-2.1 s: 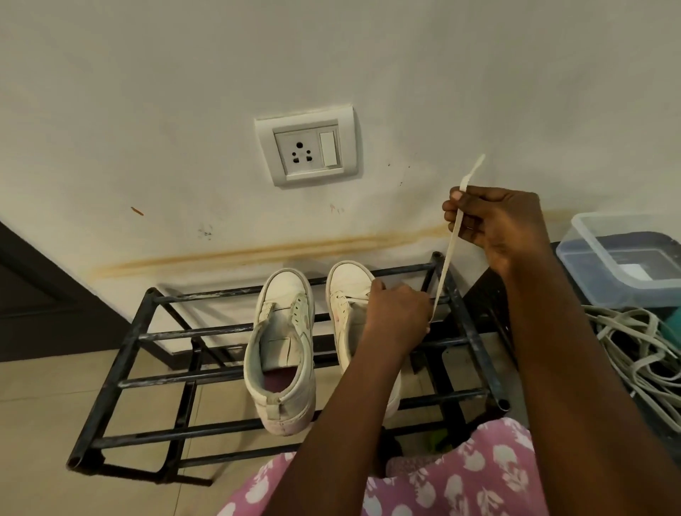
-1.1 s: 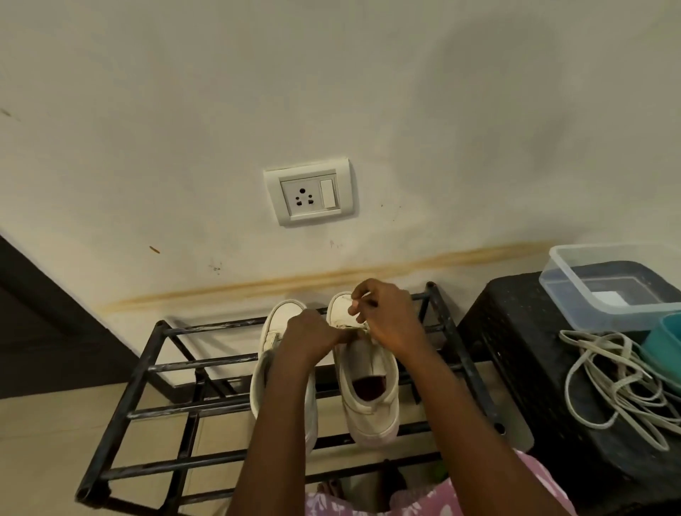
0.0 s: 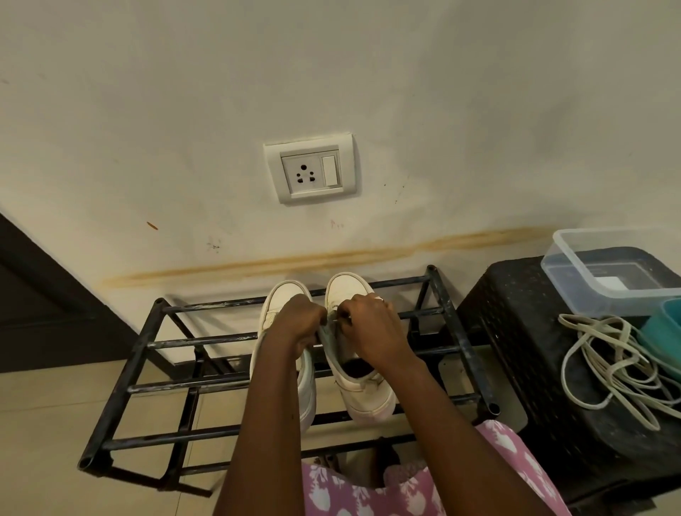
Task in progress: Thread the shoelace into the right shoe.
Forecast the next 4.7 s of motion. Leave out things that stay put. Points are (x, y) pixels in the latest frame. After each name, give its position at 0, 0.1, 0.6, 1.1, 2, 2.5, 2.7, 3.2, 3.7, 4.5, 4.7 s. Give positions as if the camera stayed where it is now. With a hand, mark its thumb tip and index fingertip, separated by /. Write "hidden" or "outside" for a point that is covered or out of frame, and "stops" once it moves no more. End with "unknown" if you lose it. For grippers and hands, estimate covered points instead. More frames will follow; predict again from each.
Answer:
white shoelace: (333, 312) (333, 312) (337, 311) (339, 307) (262, 285) (325, 317) (338, 316) (291, 299) (313, 315) (341, 311) (341, 310)
left hand: (318, 321)/(318, 319) (320, 321)/(318, 320) (328, 314)/(327, 312) (305, 288)/(315, 286) (127, 151)/(117, 164) (307, 297)/(304, 295) (332, 315)/(323, 317) (215, 283)/(219, 292) (264, 278)/(273, 264) (324, 313)/(323, 318) (320, 315)/(322, 320)
right hand: (340, 312)/(338, 306) (339, 316)/(338, 305) (351, 310)/(342, 302) (373, 318)/(386, 298) (386, 321)/(391, 313) (382, 321)/(389, 313) (382, 321)/(390, 311) (381, 317)/(390, 310) (379, 318)/(388, 309) (356, 308)/(351, 301) (356, 306)/(355, 302)

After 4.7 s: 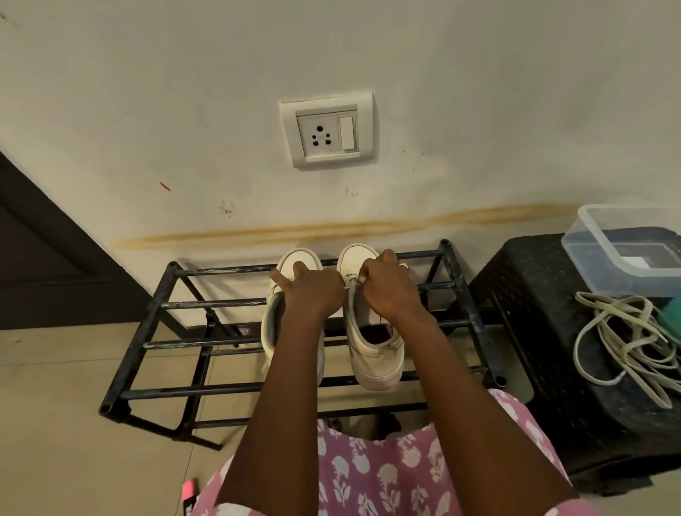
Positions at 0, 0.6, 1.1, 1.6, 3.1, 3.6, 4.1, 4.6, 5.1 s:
white shoelace: (352, 279) (367, 279) (374, 280) (382, 282) (391, 269) (422, 238) (442, 226) (441, 244) (448, 241)
left hand: (330, 283)/(332, 289) (340, 278)/(334, 286) (340, 280)/(339, 288) (343, 279)/(337, 288) (373, 251)/(376, 250) (419, 234)/(424, 237) (436, 291)/(434, 284) (446, 265)/(433, 280) (459, 241)/(454, 231)
right hand: (367, 275)/(366, 272) (414, 277)/(404, 274) (405, 287)/(394, 289) (406, 280)/(398, 283) (394, 253)/(398, 250) (418, 200)/(424, 195) (442, 169)/(449, 160) (425, 203)/(432, 196) (431, 190)/(436, 180)

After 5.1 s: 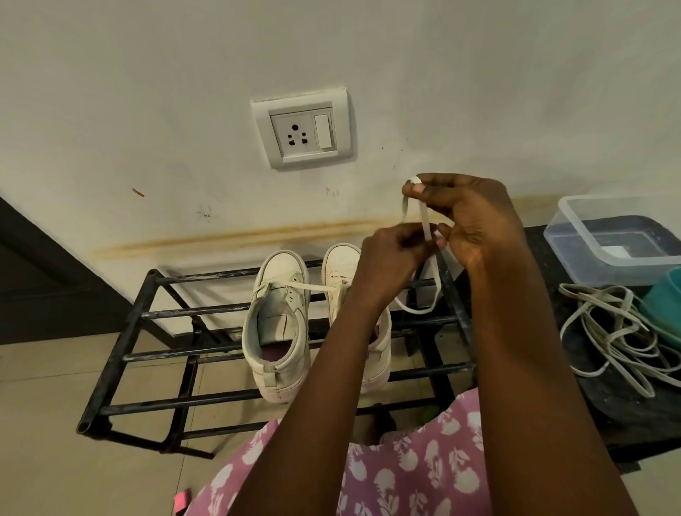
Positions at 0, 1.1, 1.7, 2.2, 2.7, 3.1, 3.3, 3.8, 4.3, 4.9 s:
white shoelace: (429, 239) (411, 255) (337, 284) (332, 287) (326, 286) (334, 286) (340, 283) (320, 289) (234, 281) (327, 290)
left hand: (440, 238)/(435, 228) (354, 267)/(337, 258) (320, 296)/(315, 298) (315, 290)/(311, 294) (316, 287)/(315, 295) (327, 297)/(321, 306) (321, 289)/(320, 299) (273, 255)/(286, 247) (2, 206)/(17, 195) (311, 279)/(313, 279)
right hand: (410, 187)/(414, 177) (398, 202)/(395, 192) (351, 278)/(339, 271) (340, 280)/(328, 277) (328, 286)/(331, 284) (347, 280)/(338, 268) (350, 291)/(340, 267) (371, 289)/(382, 286) stops

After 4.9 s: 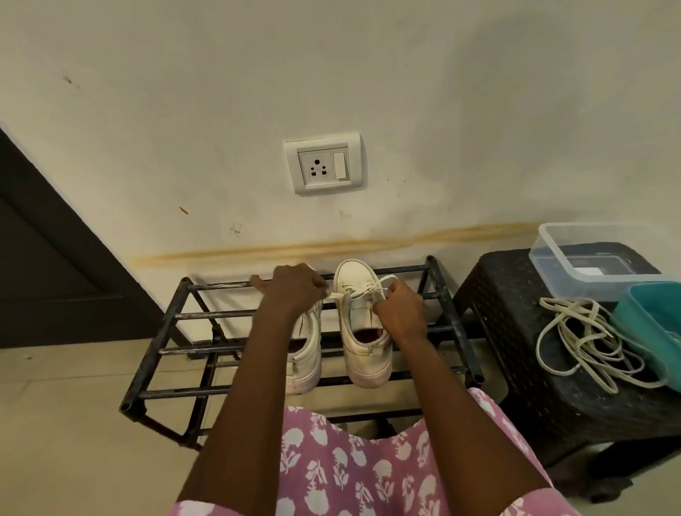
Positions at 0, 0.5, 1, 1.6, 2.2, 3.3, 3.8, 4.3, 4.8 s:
white shoelace: (338, 295) (324, 293) (307, 296) (338, 294) (320, 273) (385, 246) (392, 244) (363, 244) (359, 245)
left hand: (326, 285)/(327, 285) (298, 286)/(297, 288) (274, 294)/(272, 286) (320, 291)/(315, 296) (312, 296)/(308, 287) (308, 281)/(314, 277) (354, 275)/(355, 250) (328, 254)/(343, 248) (277, 264)/(291, 254)
right hand: (375, 297)/(383, 292) (375, 297)/(386, 298) (376, 297)/(386, 297) (353, 267)/(351, 268) (328, 273)/(331, 261) (439, 214)/(460, 215) (393, 225)/(416, 224) (380, 232)/(404, 230) (423, 233)/(442, 231)

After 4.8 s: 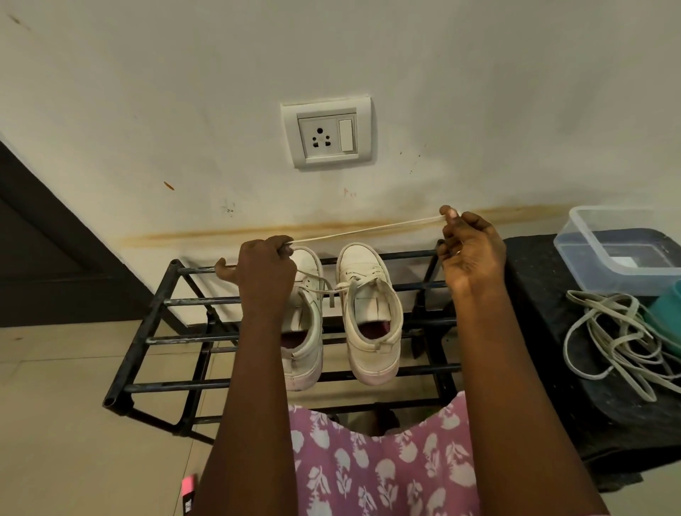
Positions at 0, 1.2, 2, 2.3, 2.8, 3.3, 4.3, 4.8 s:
white shoelace: (367, 229) (370, 249) (380, 278) (386, 277) stops
left hand: (274, 249)/(290, 238) (367, 240)/(372, 247) (370, 273)/(369, 279) (377, 272)/(375, 277) (373, 272)/(372, 276) (377, 275)/(377, 286) stops
right hand: (441, 216)/(464, 214) (370, 242)/(372, 234) (404, 285)/(395, 281) (407, 286)/(396, 281) (397, 286)/(389, 281) stops

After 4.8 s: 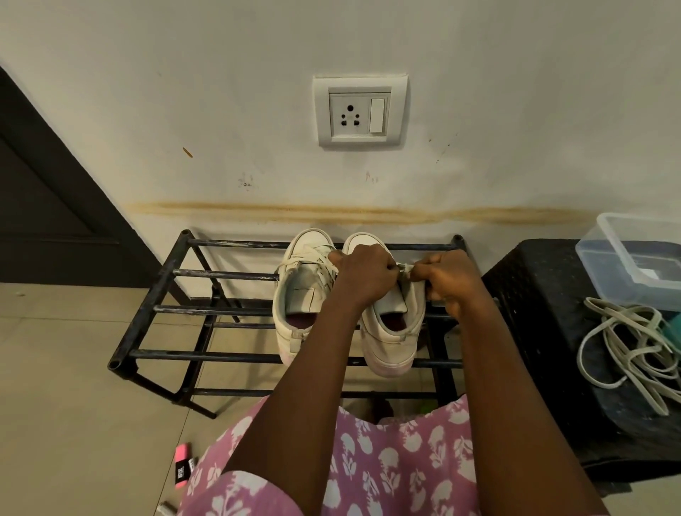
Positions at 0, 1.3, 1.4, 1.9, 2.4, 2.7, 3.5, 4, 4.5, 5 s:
white sneaker: (388, 304) (382, 304) (382, 303) (390, 301) (393, 303) (394, 303) (387, 304) (374, 299) stops
white shoelace: (402, 268) (380, 276) (383, 275) (402, 268) (408, 269) (410, 269) (397, 268) (406, 263) (483, 263) (402, 268)
left hand: (392, 262)/(390, 276) (369, 270)/(369, 272) (373, 270)/(376, 272) (386, 264)/(394, 264) (395, 268)/(399, 269) (395, 268)/(394, 275) (389, 265)/(393, 263) (383, 265)/(385, 260) (377, 254)/(368, 248) (343, 254)/(341, 249)
right hand: (409, 277)/(408, 273) (385, 282)/(394, 274) (391, 276)/(396, 270) (412, 278)/(410, 276) (414, 279)/(411, 273) (414, 280)/(414, 272) (406, 283)/(396, 275) (423, 263)/(417, 258) (627, 230)/(633, 230) (400, 262)/(392, 259)

